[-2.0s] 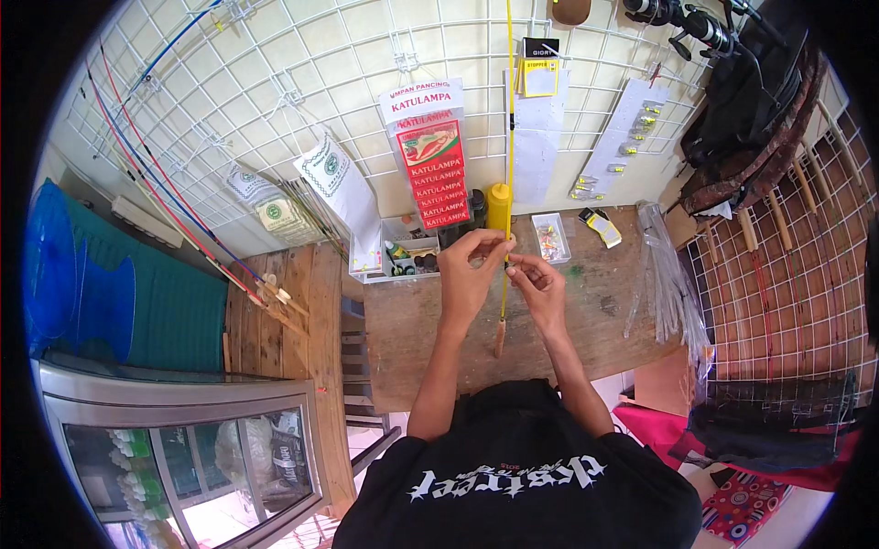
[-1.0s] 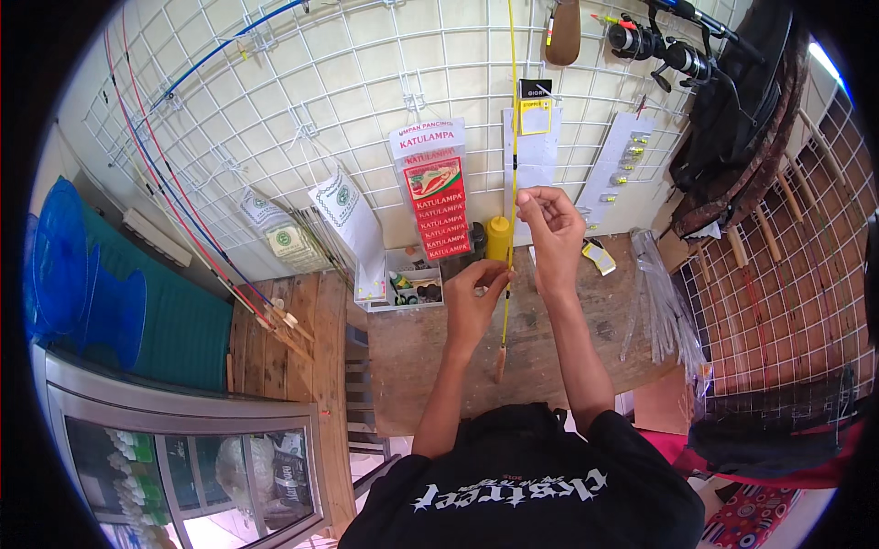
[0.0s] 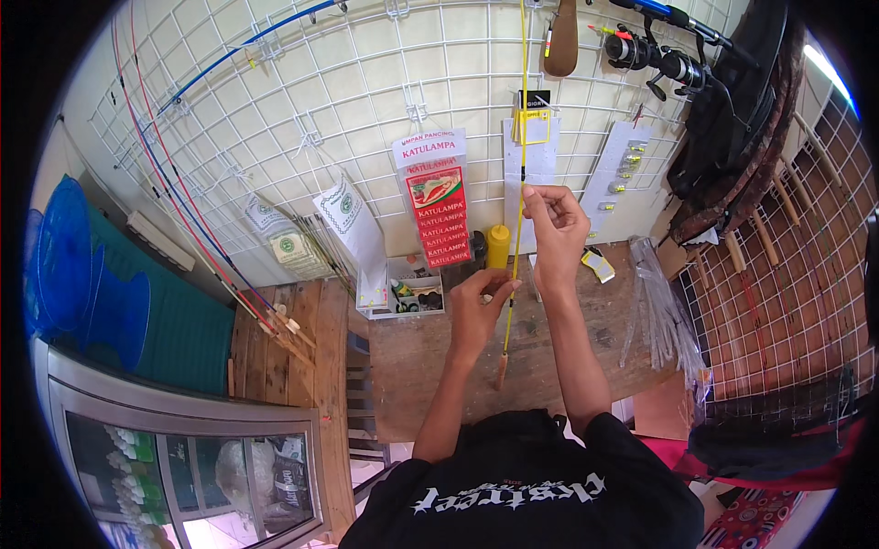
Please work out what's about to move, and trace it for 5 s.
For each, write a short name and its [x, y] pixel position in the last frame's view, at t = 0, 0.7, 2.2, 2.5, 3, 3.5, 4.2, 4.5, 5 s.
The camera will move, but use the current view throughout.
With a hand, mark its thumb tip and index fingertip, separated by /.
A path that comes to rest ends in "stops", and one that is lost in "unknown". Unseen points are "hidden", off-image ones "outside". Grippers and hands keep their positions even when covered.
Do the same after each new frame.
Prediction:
yellow fishing rod with wooden handle: [522, 199] [522, 194] [581, 209] [584, 241] [592, 224] [598, 278] [533, 320] [544, 311] [559, 299]
left hand: [515, 284]/[507, 276] [516, 283]/[506, 276] [550, 295]/[543, 287] [572, 311]/[571, 293] [547, 298]/[546, 283] [524, 302]/[535, 286] [443, 367]/[450, 353] [440, 364]/[447, 350] [461, 356]/[456, 333]
right hand: [529, 190]/[528, 194] [528, 179]/[530, 166] [599, 182]/[594, 176] [593, 189]/[589, 178] [617, 188]/[613, 171] [693, 268]/[685, 255] [579, 301]/[576, 300] [597, 291]/[591, 289] [619, 271]/[614, 271]

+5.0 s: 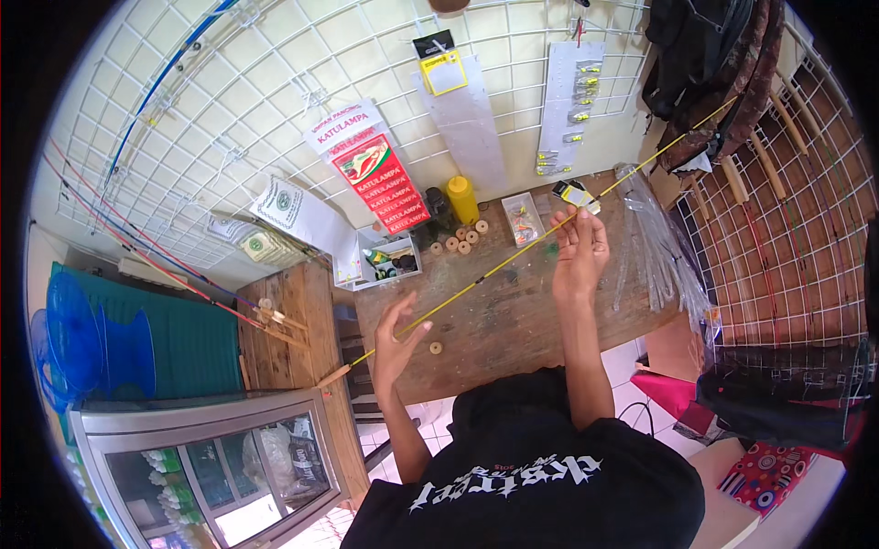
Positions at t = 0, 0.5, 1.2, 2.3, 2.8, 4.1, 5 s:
yellow fishing rod with wooden handle: [519, 253] [547, 229] [545, 225] [557, 227] [555, 220] [582, 229] [574, 229]
left hand: [428, 322]/[420, 300] [540, 243]/[535, 231] [534, 237]/[530, 227] [538, 245]/[535, 235] [536, 241]/[531, 234] [539, 254]/[538, 249] [542, 251]/[540, 245]
right hand: [585, 214]/[581, 214] [578, 218]/[570, 216] [579, 217]/[571, 215] [588, 216]/[588, 203] [582, 208]/[580, 200] [684, 184]/[678, 178] [643, 199]/[638, 195]

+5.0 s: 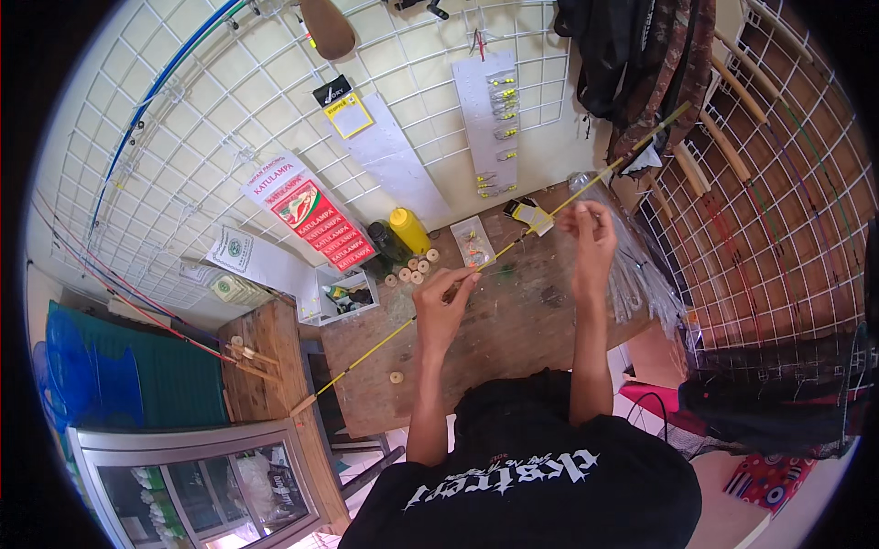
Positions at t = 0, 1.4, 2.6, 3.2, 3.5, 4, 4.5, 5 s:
yellow fishing rod with wooden handle: [505, 250] [509, 249] [501, 256] [504, 259] [511, 256] [506, 253] [463, 300] [450, 318]
left hand: [474, 276]/[471, 270] [474, 277]/[473, 269] [478, 278]/[476, 270] [480, 278]/[479, 270] [480, 280]/[480, 271] [479, 276]/[477, 267] [446, 329]/[429, 306] [407, 349]/[401, 345]
right hand: [579, 208]/[575, 204] [596, 204]/[610, 200] [516, 232]/[526, 222] [581, 200]/[592, 187] [641, 198]/[644, 191] [547, 234]/[538, 238] [544, 236]/[536, 240] [553, 249]/[545, 252]

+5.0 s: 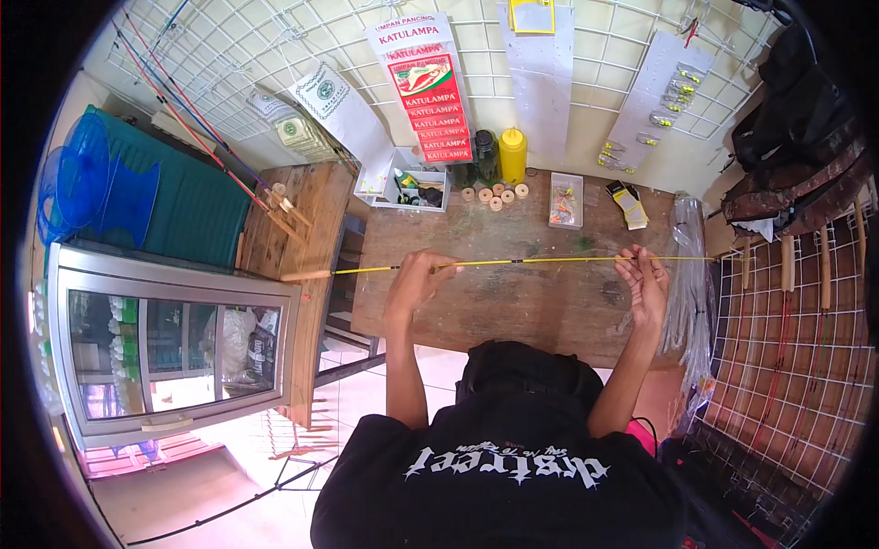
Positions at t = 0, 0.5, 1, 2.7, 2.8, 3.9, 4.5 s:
yellow fishing rod with wooden handle: [516, 261] [511, 258] [552, 263] [571, 258] stops
left hand: [459, 270]/[454, 263] [410, 265]/[414, 251] [578, 274]/[582, 240] [566, 262]/[568, 256] [567, 262]/[568, 256] [564, 266]/[563, 252] [556, 256]/[555, 253]
right hand: [643, 250]/[633, 248] [585, 252]/[572, 247] [578, 257]/[567, 251] [616, 265]/[626, 264] [622, 269]/[631, 269] [679, 280]/[680, 277] [685, 275]/[685, 278]

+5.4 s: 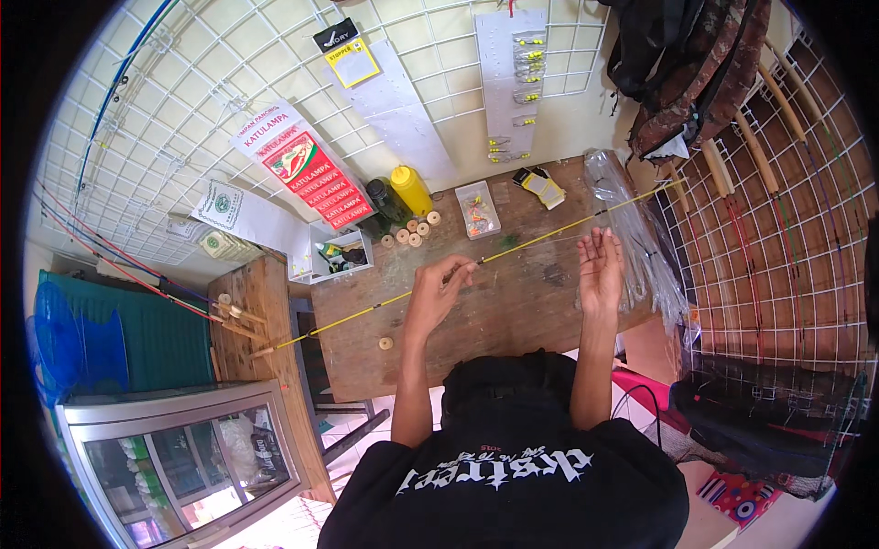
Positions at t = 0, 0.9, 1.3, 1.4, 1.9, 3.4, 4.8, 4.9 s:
left hand: [469, 266]/[473, 267] [471, 269]/[473, 268] [467, 267]/[470, 266] [467, 268]/[470, 268] [455, 265]/[458, 264] [456, 271]/[459, 269] [465, 285]/[463, 280] [460, 274]/[455, 264]
right hand: [610, 233]/[607, 234] [536, 255]/[534, 237] [534, 274]/[529, 270] [548, 273]/[544, 269] [604, 283]/[609, 282] [586, 246]/[586, 235] [572, 234]/[574, 229] [572, 235]/[576, 230]

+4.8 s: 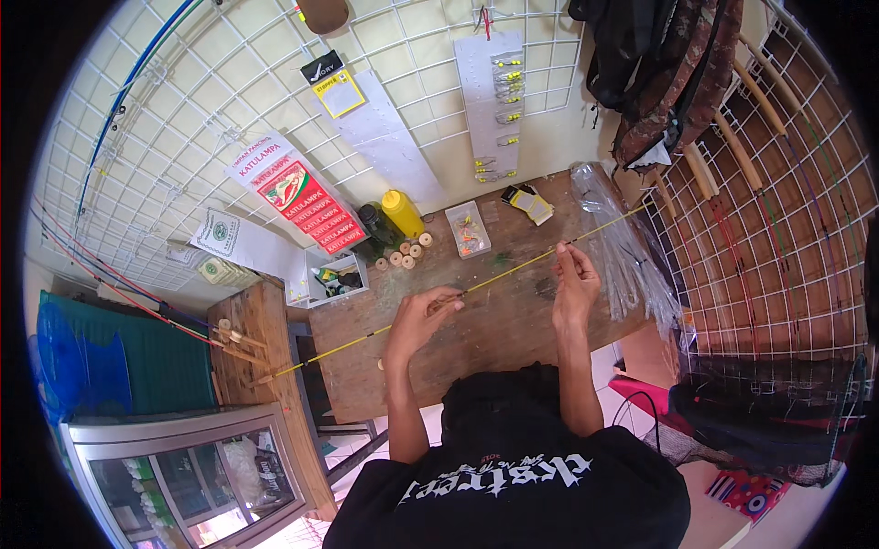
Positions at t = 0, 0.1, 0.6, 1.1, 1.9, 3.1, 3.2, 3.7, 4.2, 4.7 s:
yellow fishing rod with wooden handle: [463, 292] [463, 292] [462, 298] [461, 301] [463, 302] [474, 299] [473, 298] [475, 304] [483, 307] [482, 307]
left hand: [458, 303]/[456, 299] [453, 293]/[447, 284] [550, 270]/[550, 255] [554, 264]/[551, 258] [564, 263]/[561, 255] [560, 269]/[558, 263] [559, 271]/[557, 264] [581, 268]/[575, 240] [653, 233]/[654, 219] [653, 229]/[651, 222]
right hand: [560, 248]/[562, 243] [560, 249]/[564, 244] [563, 254]/[565, 250] [591, 248]/[580, 240] [590, 251]/[582, 242] [662, 223]/[664, 217] [663, 220]/[665, 213] [663, 215]/[666, 212] [666, 219]/[668, 217] [676, 224]/[667, 217]

